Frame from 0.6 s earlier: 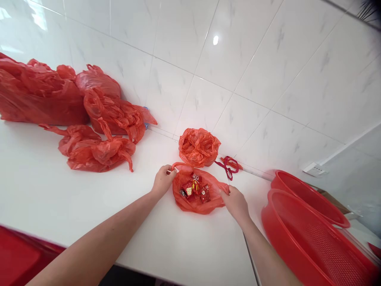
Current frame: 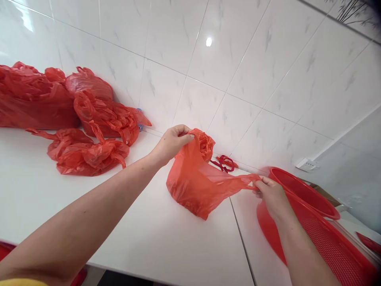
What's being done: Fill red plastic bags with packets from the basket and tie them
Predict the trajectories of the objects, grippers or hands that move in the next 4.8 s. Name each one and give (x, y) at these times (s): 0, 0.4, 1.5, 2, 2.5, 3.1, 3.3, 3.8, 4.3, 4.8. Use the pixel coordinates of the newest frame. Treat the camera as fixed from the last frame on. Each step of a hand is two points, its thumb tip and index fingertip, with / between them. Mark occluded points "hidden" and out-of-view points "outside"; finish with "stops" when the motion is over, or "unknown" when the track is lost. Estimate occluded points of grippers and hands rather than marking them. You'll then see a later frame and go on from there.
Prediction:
red plastic bag with packets: (195, 181) (198, 192) (190, 200) (194, 208) (196, 208) (194, 210) (196, 210) (198, 208) (202, 192) (199, 193)
left hand: (195, 137)/(192, 138) (172, 199)/(173, 164) (181, 175)/(181, 177) (189, 184)/(186, 176) (188, 182)/(189, 185) (192, 189)/(192, 191) (192, 192)/(193, 191) (191, 191)/(191, 191) (180, 174)/(181, 176) (179, 174)/(179, 176)
right hand: (252, 181)/(250, 179) (227, 203)/(231, 178) (211, 175)/(197, 181) (197, 180)/(195, 187) (203, 180)/(197, 182) (200, 189)/(197, 186) (201, 190)/(197, 182) (211, 181)/(212, 178) unknown

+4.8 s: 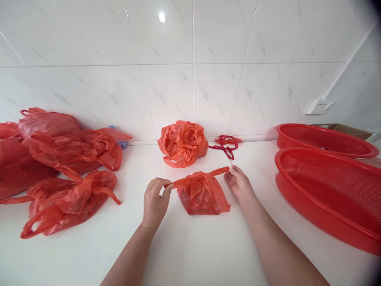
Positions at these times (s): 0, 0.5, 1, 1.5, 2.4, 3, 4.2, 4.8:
red plastic bag with packets: (202, 195) (202, 195) (203, 196) (213, 200) (202, 204) (70, 190) (44, 200) (44, 200)
left hand: (171, 184)/(171, 187) (174, 184)/(171, 180) (182, 191)/(187, 187) (198, 214)/(199, 228) (191, 202)/(197, 191) (68, 193)/(55, 178) (173, 198)/(174, 188) (169, 198)/(173, 192)
right hand: (228, 170)/(234, 167) (223, 168)/(221, 167) (219, 171)/(213, 170) (221, 169)/(219, 169) (206, 180)/(200, 180) (206, 178)/(202, 177) (199, 163)/(194, 160) (193, 132)/(187, 127)

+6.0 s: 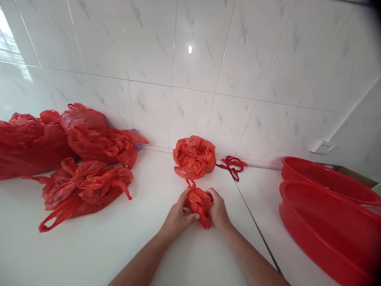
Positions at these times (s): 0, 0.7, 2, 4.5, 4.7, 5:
empty red plastic bag: (199, 203) (194, 195) (200, 184) (202, 215) (202, 216) (204, 209)
left hand: (197, 214)/(192, 191) (173, 193)/(175, 200) (172, 193)/(170, 193) (178, 225)/(190, 202) (181, 219)/(187, 199) (202, 229)/(204, 218)
right hand: (205, 201)/(206, 202) (216, 189)/(205, 191) (235, 187)/(233, 192) (212, 197)/(210, 205) (216, 196)/(211, 202) (215, 196)/(213, 201)

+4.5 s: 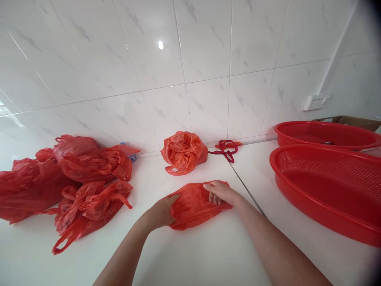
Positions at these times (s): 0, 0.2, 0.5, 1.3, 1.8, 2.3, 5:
empty red plastic bag: (196, 205) (196, 206) (196, 199) (196, 204) (197, 202) (192, 200) (188, 193)
red plastic basket with packets: (326, 135) (326, 135) (326, 135) (326, 135) (326, 135) (326, 135) (269, 169)
left hand: (174, 220)/(182, 196) (175, 214)/(178, 194) (195, 217)/(196, 207) (176, 207)/(175, 193) (173, 205)/(172, 191) (169, 197)/(166, 193) (166, 197)/(156, 188)
right hand: (203, 186)/(205, 193) (206, 184)/(205, 191) (206, 184)/(207, 189) (207, 198)/(202, 184) (213, 197)/(205, 190) (224, 184)/(218, 179) (269, 188)/(266, 192)

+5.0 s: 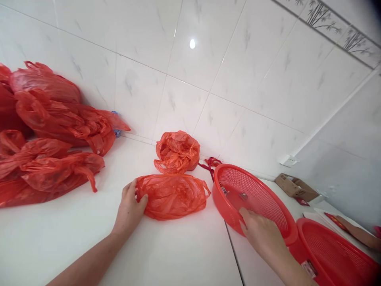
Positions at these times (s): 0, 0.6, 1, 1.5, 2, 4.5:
empty red plastic basket: (336, 256) (336, 256) (336, 256) (343, 252) (287, 197) (287, 197)
red plastic basket with packets: (253, 203) (248, 216) stops
right hand: (250, 220)/(245, 222) (266, 268)/(265, 252) unknown

